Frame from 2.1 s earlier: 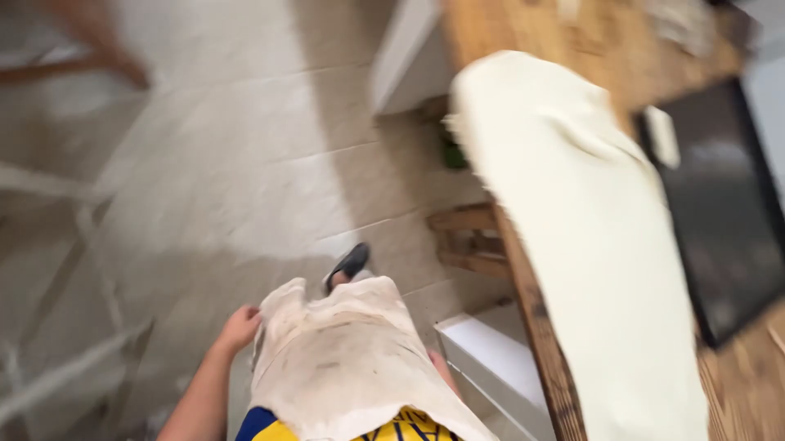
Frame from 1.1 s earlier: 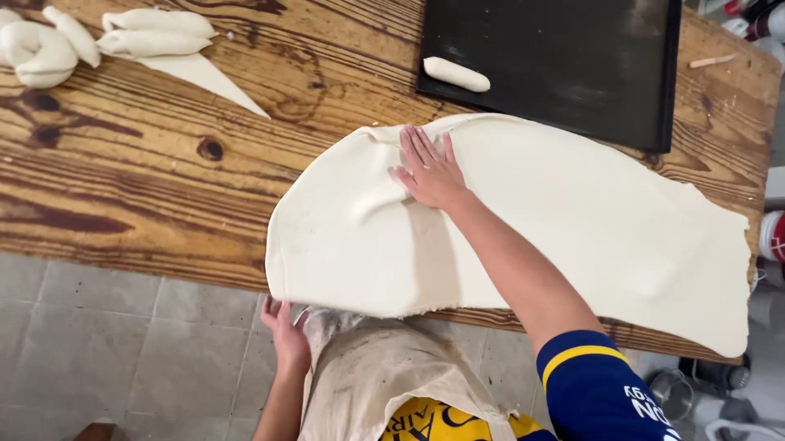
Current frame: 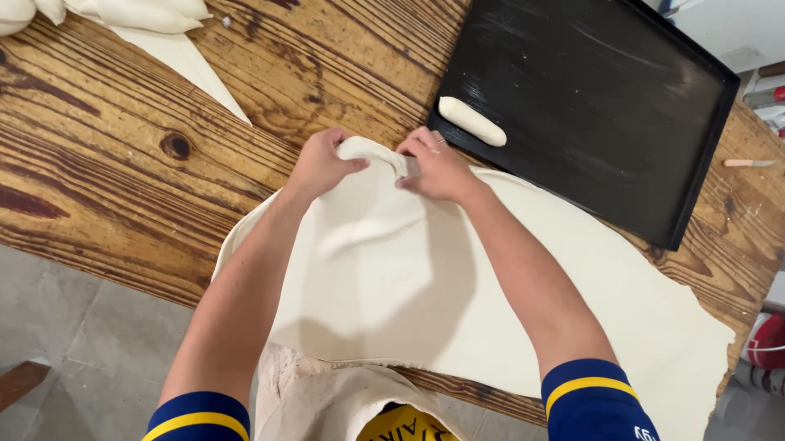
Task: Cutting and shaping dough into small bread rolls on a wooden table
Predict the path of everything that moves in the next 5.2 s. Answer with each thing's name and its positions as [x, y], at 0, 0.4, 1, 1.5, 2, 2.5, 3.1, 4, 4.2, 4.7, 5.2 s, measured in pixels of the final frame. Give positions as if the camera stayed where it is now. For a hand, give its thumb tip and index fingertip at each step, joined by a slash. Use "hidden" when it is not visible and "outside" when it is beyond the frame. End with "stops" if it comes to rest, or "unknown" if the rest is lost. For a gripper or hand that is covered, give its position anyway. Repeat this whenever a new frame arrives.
large sheet of dough: [491, 282] [471, 281] [460, 291] [433, 332] [384, 274] [422, 241] [451, 262] [517, 296] [517, 296] [517, 296] [521, 313]
left hand: [368, 166]/[354, 150] [358, 163]/[331, 119] [246, 317]/[243, 302] [254, 372]/[247, 385] [45, 268]/[58, 242] [246, 263]/[215, 220] [397, 387]/[406, 339] outside/[578, 438] outside/[631, 433] outside/[640, 437] outside
right hand: [397, 191]/[399, 155] [415, 135]/[403, 130] [391, 162]/[382, 147] [402, 280]/[388, 269] [330, 28]/outside [373, 296]/[383, 262] [476, 435]/[506, 424] outside outside outside outside/[634, 430]

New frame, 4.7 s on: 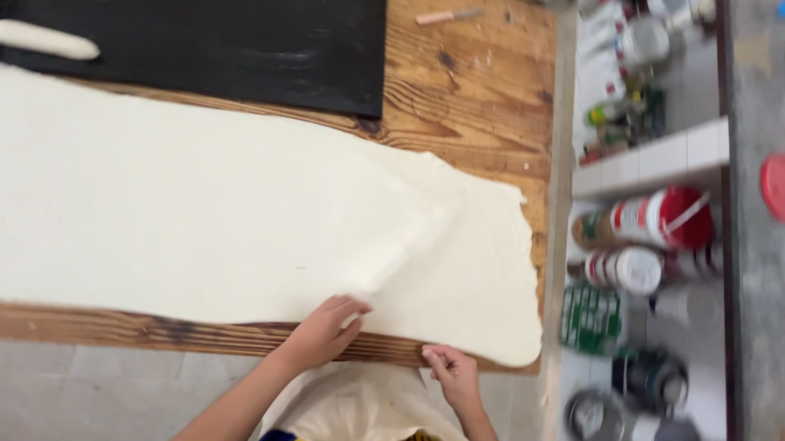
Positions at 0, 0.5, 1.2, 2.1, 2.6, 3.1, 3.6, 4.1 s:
large sheet of dough: [184, 208] [209, 222] [219, 225] [231, 215] [231, 207] [245, 204] [210, 215] [226, 221]
large knife with dark handle: hidden hidden hidden hidden hidden [507, 386] [567, 239] [503, 135]
left hand: [360, 321]/[370, 312] [373, 360]/[376, 346] [384, 321]/[371, 288] [394, 314]/[394, 300] [341, 318]/[348, 303] [354, 308]/[366, 290] [284, 324]/[317, 298] [340, 332]/[326, 314]
right hand: [427, 353]/[424, 350] [381, 332]/[384, 313] [419, 321]/[409, 296] [396, 340]/[393, 325] [439, 348]/[423, 339] [541, 417]/[526, 388] [562, 267]/[576, 249] [438, 319]/[438, 284]

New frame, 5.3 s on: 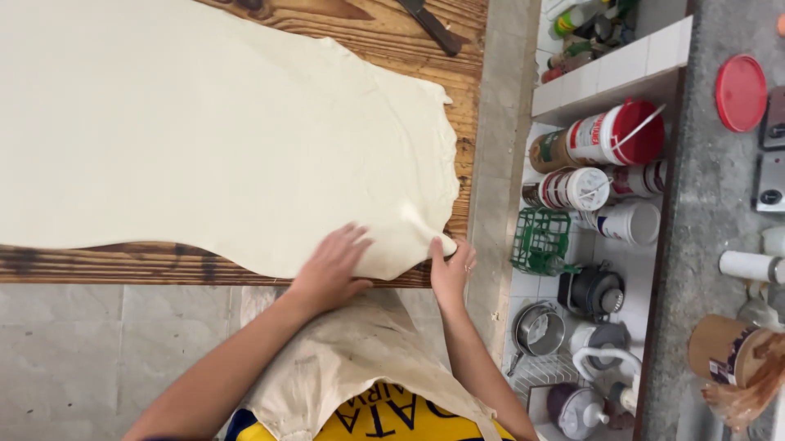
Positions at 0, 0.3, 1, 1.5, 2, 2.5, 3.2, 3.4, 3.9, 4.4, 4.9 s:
large sheet of dough: [172, 129] [196, 130] [180, 123] [155, 124] [108, 135] outside outside outside outside outside outside
left hand: [372, 286]/[372, 240] [387, 290]/[403, 238] [330, 280]/[318, 232] [307, 258]/[326, 238] [305, 263]/[314, 251] [220, 253]/[229, 234] outside/[20, 257] outside outside outside outside
right hand: [435, 242]/[450, 244] [441, 232]/[460, 236] [539, 226]/[542, 218] [463, 262]/[461, 264] [321, 289]/[343, 233] [231, 302]/[236, 234] [93, 277]/[46, 256] [78, 273]/[69, 235] outside outside outside

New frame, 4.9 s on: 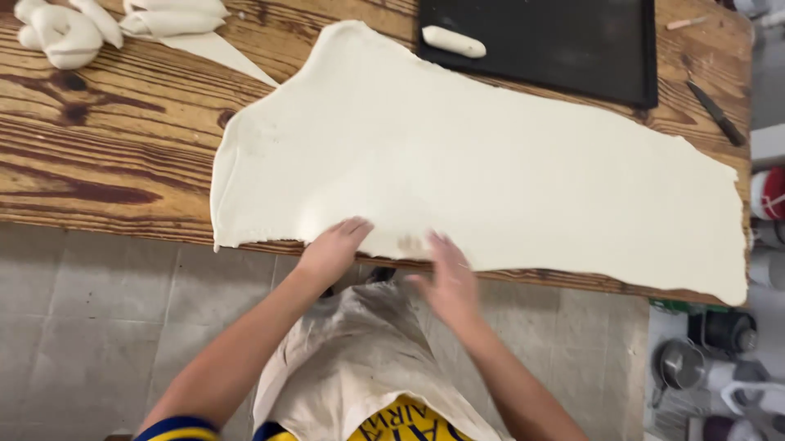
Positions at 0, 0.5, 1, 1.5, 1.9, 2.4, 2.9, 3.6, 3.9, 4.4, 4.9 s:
large sheet of dough: [472, 172] [474, 172] [473, 167] [444, 152] [428, 153] [429, 158] [454, 155] [474, 152] [469, 146] [480, 148] [497, 152]
left hand: [349, 242]/[368, 228] [285, 246]/[307, 225] [244, 217]/[236, 214] [161, 218]/[156, 207] [204, 232]/[203, 226] [219, 248]/[218, 208] [241, 203]/[233, 158] [246, 227]/[246, 215] [253, 228]/[268, 200] [249, 197]/[256, 162] [368, 252]/[383, 220]
right hand: [405, 278]/[426, 238] [346, 274]/[354, 222] [364, 252]/[342, 231] [321, 238]/[307, 217] [263, 233]/[268, 225] [232, 248]/[242, 214] [273, 190]/[289, 152] [301, 234]/[301, 226] [312, 232]/[316, 205] [386, 197]/[399, 163] [429, 228]/[438, 196]

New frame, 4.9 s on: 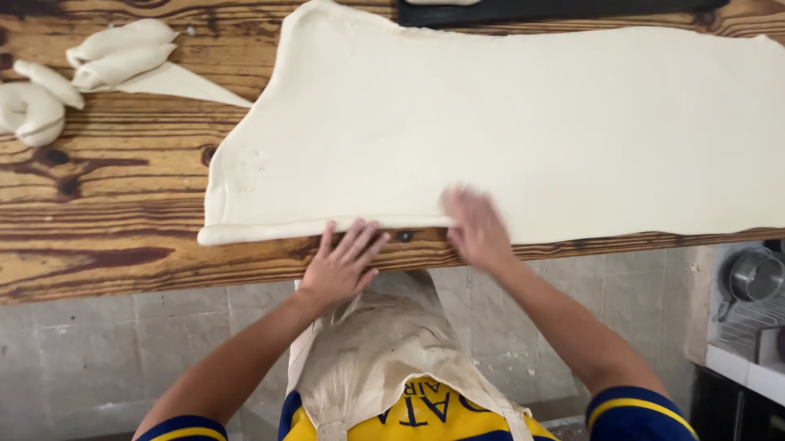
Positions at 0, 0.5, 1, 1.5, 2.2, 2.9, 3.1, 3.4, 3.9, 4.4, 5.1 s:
large sheet of dough: [509, 135] [505, 120] [519, 131] [543, 120] [598, 115] [672, 120] [676, 115] [672, 111] [682, 110] [737, 127] [709, 127]
left hand: [381, 270]/[391, 235] [453, 250]/[468, 219] [524, 237]/[529, 201] [591, 244]/[603, 212] [677, 231]/[693, 197] [720, 236]/[732, 206] [721, 219]/[728, 185] [736, 219]/[748, 188] [770, 224]/outside outside outside
right hand: [443, 228]/[449, 192] [480, 236]/[484, 205] [576, 188]/[602, 156] [601, 230]/[608, 199] [670, 224]/[680, 192] [744, 234]/[751, 207] [776, 179]/outside [772, 192]/outside outside outside outside

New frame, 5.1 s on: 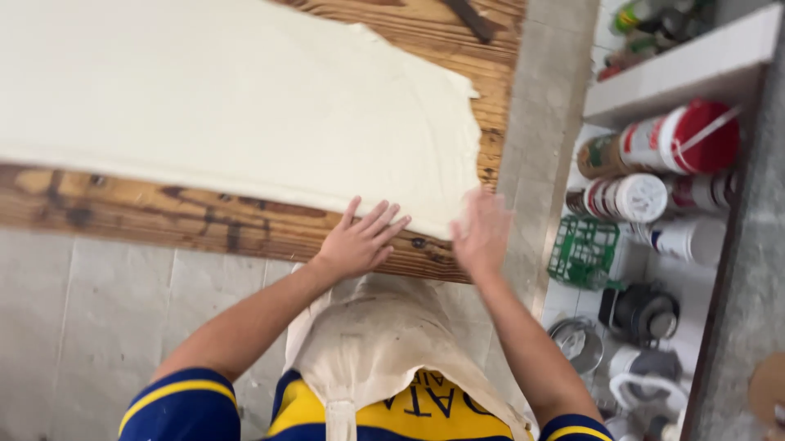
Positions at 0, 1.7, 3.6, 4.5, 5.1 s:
large sheet of dough: [184, 92] outside outside [243, 122] [305, 105]
large knife with dark handle: [466, 15] outside outside [444, 222] [547, 268]
left hand: [394, 249]/[410, 221] outside outside [369, 237]/[370, 206] [474, 273]/[496, 248]
right hand: [452, 220]/[474, 192] outside outside [481, 229]/[444, 218] [569, 302]/[553, 274]

